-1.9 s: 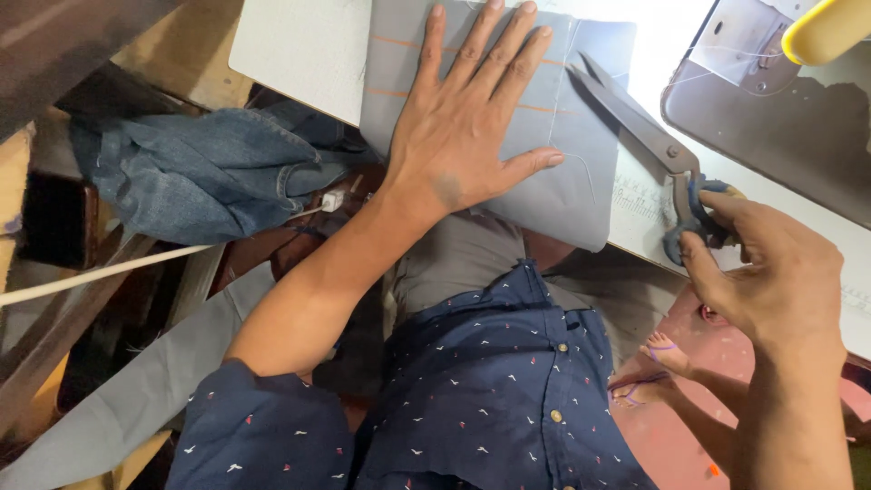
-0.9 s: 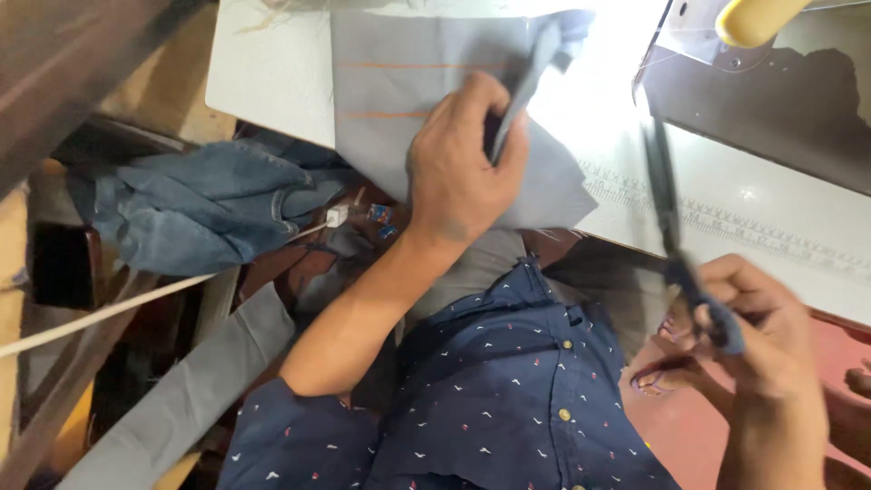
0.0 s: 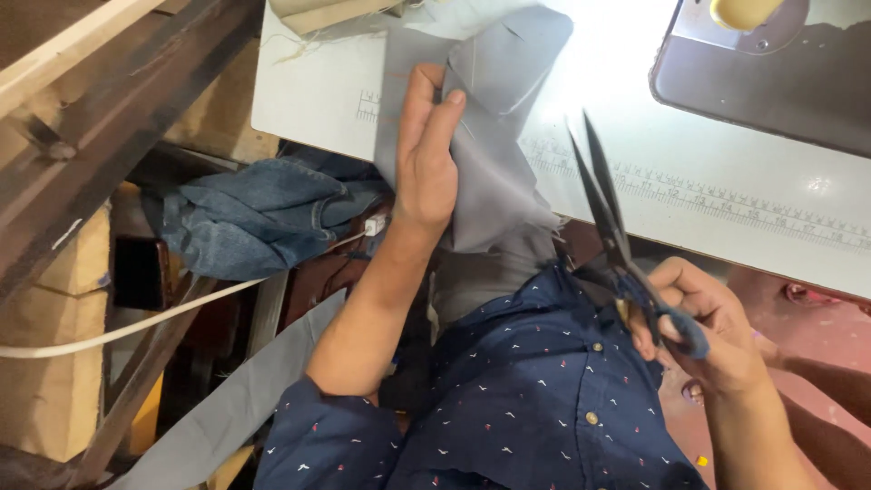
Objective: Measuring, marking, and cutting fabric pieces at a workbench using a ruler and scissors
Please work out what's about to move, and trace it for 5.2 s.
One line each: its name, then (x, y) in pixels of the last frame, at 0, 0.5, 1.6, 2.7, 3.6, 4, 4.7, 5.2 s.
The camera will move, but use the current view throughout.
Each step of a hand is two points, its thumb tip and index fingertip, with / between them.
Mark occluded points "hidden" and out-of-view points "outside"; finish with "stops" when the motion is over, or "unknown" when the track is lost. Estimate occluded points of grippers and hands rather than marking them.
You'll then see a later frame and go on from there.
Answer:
large tailor's scissors: (619, 259) (582, 245) (600, 212) (627, 200) (642, 208) (629, 213) (627, 215) (621, 214)
gray fabric panel with orange lines: (479, 129) (491, 138) (498, 137) (508, 137) (506, 138) (507, 145) stops
left hand: (454, 96)/(466, 97) (450, 101)/(452, 79) (460, 101)/(472, 75) (464, 104)/(468, 78) (466, 107)/(478, 80) (471, 111)/(481, 83) stops
right hand: (658, 322)/(643, 308) (624, 312)/(606, 292) (605, 284)/(624, 255) (622, 257)/(645, 243) (636, 282)/(656, 254) (629, 284)/(644, 258) (629, 286)/(644, 260) (623, 284)/(637, 260)

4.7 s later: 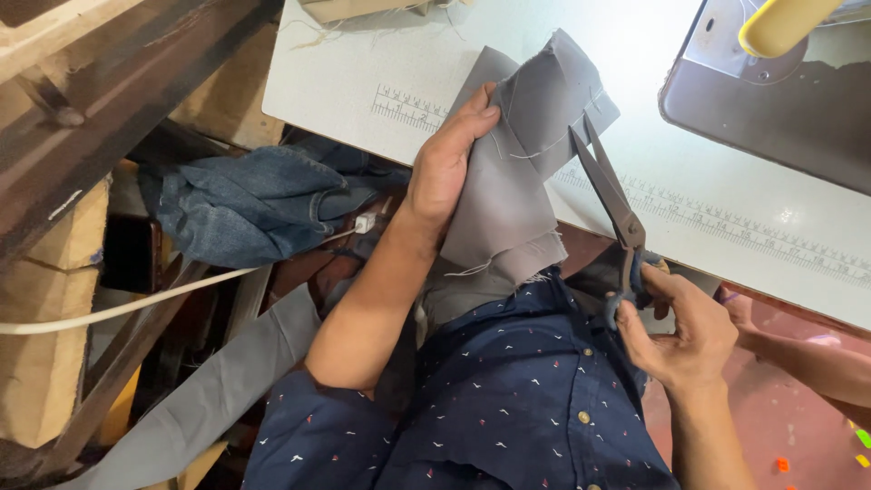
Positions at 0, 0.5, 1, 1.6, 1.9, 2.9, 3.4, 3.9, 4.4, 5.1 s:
large tailor's scissors: (627, 227) (623, 227) (622, 221) (697, 307) (712, 320) (675, 328) (666, 327) (666, 323) (662, 314) (666, 308)
gray fabric panel with orange lines: (520, 152) (516, 151) (519, 154) (546, 120) (569, 134) (591, 150) (586, 156) (587, 156) (585, 166) (590, 168)
left hand: (489, 112)/(497, 86) (486, 110)/(502, 83) (495, 114)/(509, 101) (585, 116)/(575, 31) (618, 119)/(630, 30) (640, 124)/(625, 55) (637, 138)/(621, 70) (637, 138)/(623, 65) (639, 160)/(625, 84) (648, 172)/(644, 86)
right hand: (626, 296)/(641, 272) (621, 295)/(635, 272) (620, 286)/(633, 263) (714, 379)/(709, 358) (734, 396)/(726, 374) (698, 402)/(684, 384) (673, 396)/(668, 380) (670, 390)/(664, 374) (665, 385)/(665, 368) (668, 375)/(668, 362)

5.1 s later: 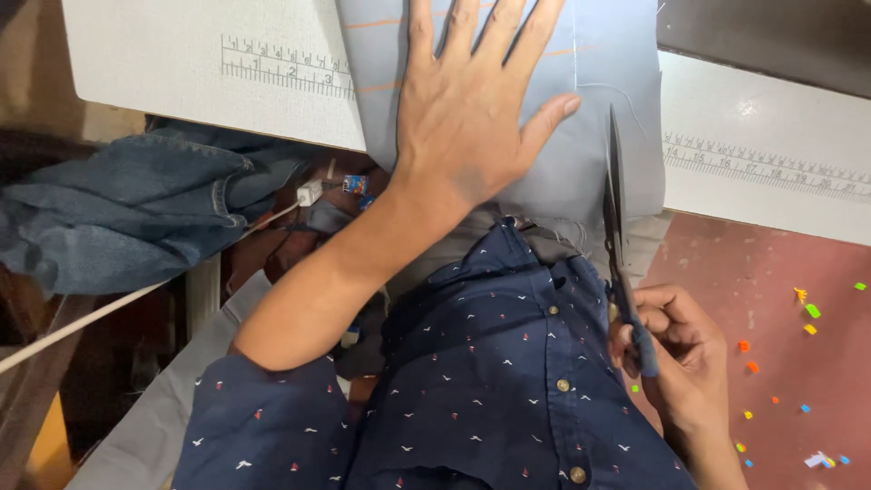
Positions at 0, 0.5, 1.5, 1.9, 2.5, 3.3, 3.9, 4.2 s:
large tailor's scissors: (616, 253) (612, 240) (615, 205) (615, 197) (631, 182) (643, 244) (639, 239) (671, 233)
gray fabric panel with orange lines: (510, 109) (503, 119) (503, 152) (498, 157) (490, 116) (431, 70) (426, 75) (419, 78)
left hand: (578, 102)/outside (579, 132)/(559, 16) (585, 187)/(573, 85) (584, 193)/(571, 96) (550, 168)/(533, 97) (523, 136)/(545, 47) (520, 144)/(543, 51) (518, 137)/(534, 35)
right hand: (623, 326)/(624, 310) (616, 313)/(618, 301) (614, 281)/(619, 276) (616, 273)/(620, 264) (656, 257)/(653, 248) (674, 318)/(662, 304) (658, 314)/(656, 297) (681, 317)/(681, 306)

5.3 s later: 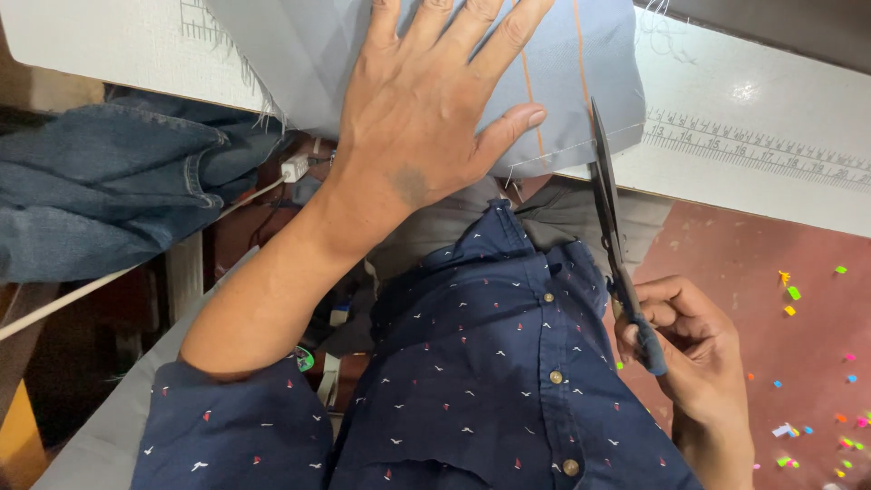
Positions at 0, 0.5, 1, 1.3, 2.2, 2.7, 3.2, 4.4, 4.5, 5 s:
large tailor's scissors: (614, 245) (616, 251) (615, 235) (617, 244) (617, 207) (617, 197) (617, 176) (745, 165) (699, 227) (607, 236)
gray fabric panel with orange lines: (442, 79) (439, 81) (449, 85) (449, 85) (479, 91) (487, 96) (478, 109) (467, 43) (466, 37) (474, 65)
gray fabric strip: hidden hidden hidden hidden hidden hidden (641, 92) (828, 60) (692, 79) (692, 79)
left hand: (542, 109)/outside (543, 106)/outside (553, 134)/(556, 15) (554, 136)/(556, 18) (551, 138)/(545, 7) (556, 160)/(556, 32) (560, 175)/(561, 56) unknown
right hand: (624, 326)/(624, 307) (632, 331)/(628, 312) (623, 324)/(624, 297) (620, 330)/(626, 307) (619, 296)/(624, 279) (619, 287)/(625, 271) (617, 274)/(627, 259) (740, 256)/(748, 253) (724, 318)/(719, 297) (625, 321)/(622, 302)

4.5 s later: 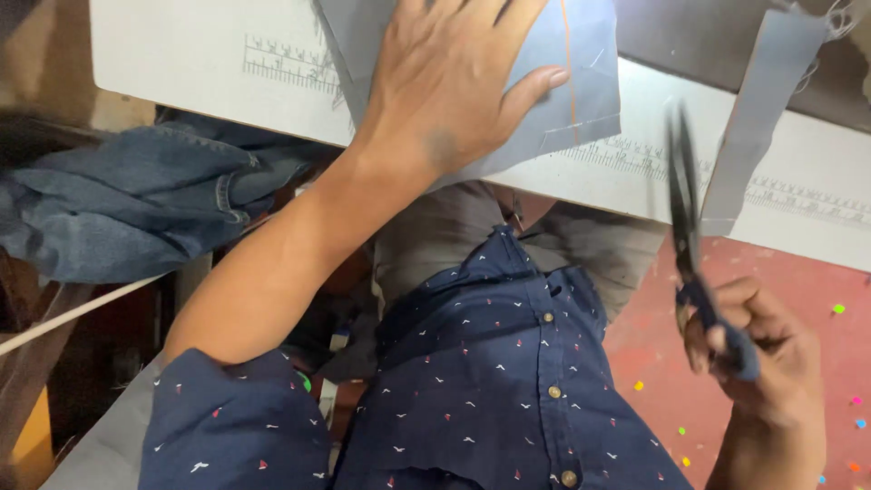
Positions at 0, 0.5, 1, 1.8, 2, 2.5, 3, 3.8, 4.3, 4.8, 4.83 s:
large tailor's scissors: (687, 252) (604, 258) (603, 253) (607, 260) (607, 250) (604, 245) (605, 235) (600, 211) (601, 204) (600, 193) (598, 186)
gray fabric panel with orange lines: (483, 82) (489, 105) (489, 108) (489, 112) (486, 114) (487, 113) (490, 118) (496, 125) (498, 127) (487, 136) (488, 136)
left hand: (559, 72)/(538, 1) (554, 116)/(535, 19) (555, 118)/(535, 24) (556, 122)/(533, 28) (557, 127)/(537, 33) (560, 145)/(548, 36) (567, 166)/(559, 57) (567, 162)/(550, 46) (568, 180)/(555, 65) (569, 186)/(555, 73) (568, 187)/(555, 74)
right hand: (713, 335)/(708, 317) (623, 337)/(620, 321) (618, 334)/(619, 316) (623, 341)/(622, 324) (622, 332)/(621, 313) (612, 327)/(617, 311) (612, 314)/(617, 303) (615, 297)/(617, 283) (611, 290)/(616, 281) (611, 280)/(619, 269) (611, 274)/(617, 264)

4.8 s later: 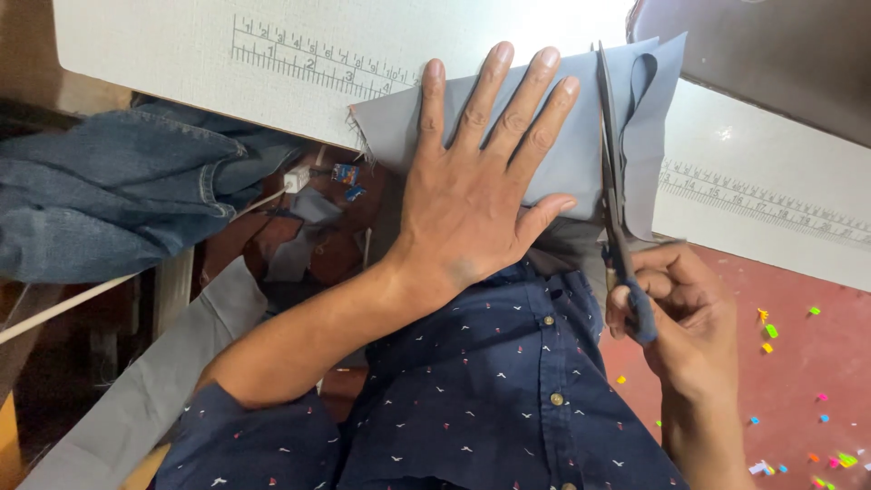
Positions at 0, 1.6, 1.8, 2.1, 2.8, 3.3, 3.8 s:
large tailor's scissors: (612, 204) outside outside outside outside outside hidden
gray fabric panel with orange lines: (497, 143) (382, 202) (354, 196) (341, 187) hidden hidden hidden
gray fabric strip: (651, 136) (651, 136) (651, 136) (651, 136) (651, 136) (682, 97) (669, 79)
gray fabric strip: (623, 116) (623, 116) (623, 116) (623, 116) (623, 116) (649, 100) (638, 73)
left hand: (579, 202)/(574, 81) (376, 197)/(369, 196) (341, 184)/(326, 187) (353, 188)/(338, 188) (668, 141)/(674, 92) (756, 40)/outside outside
right hand: (617, 293)/(624, 282) (837, 180)/(858, 160) unknown

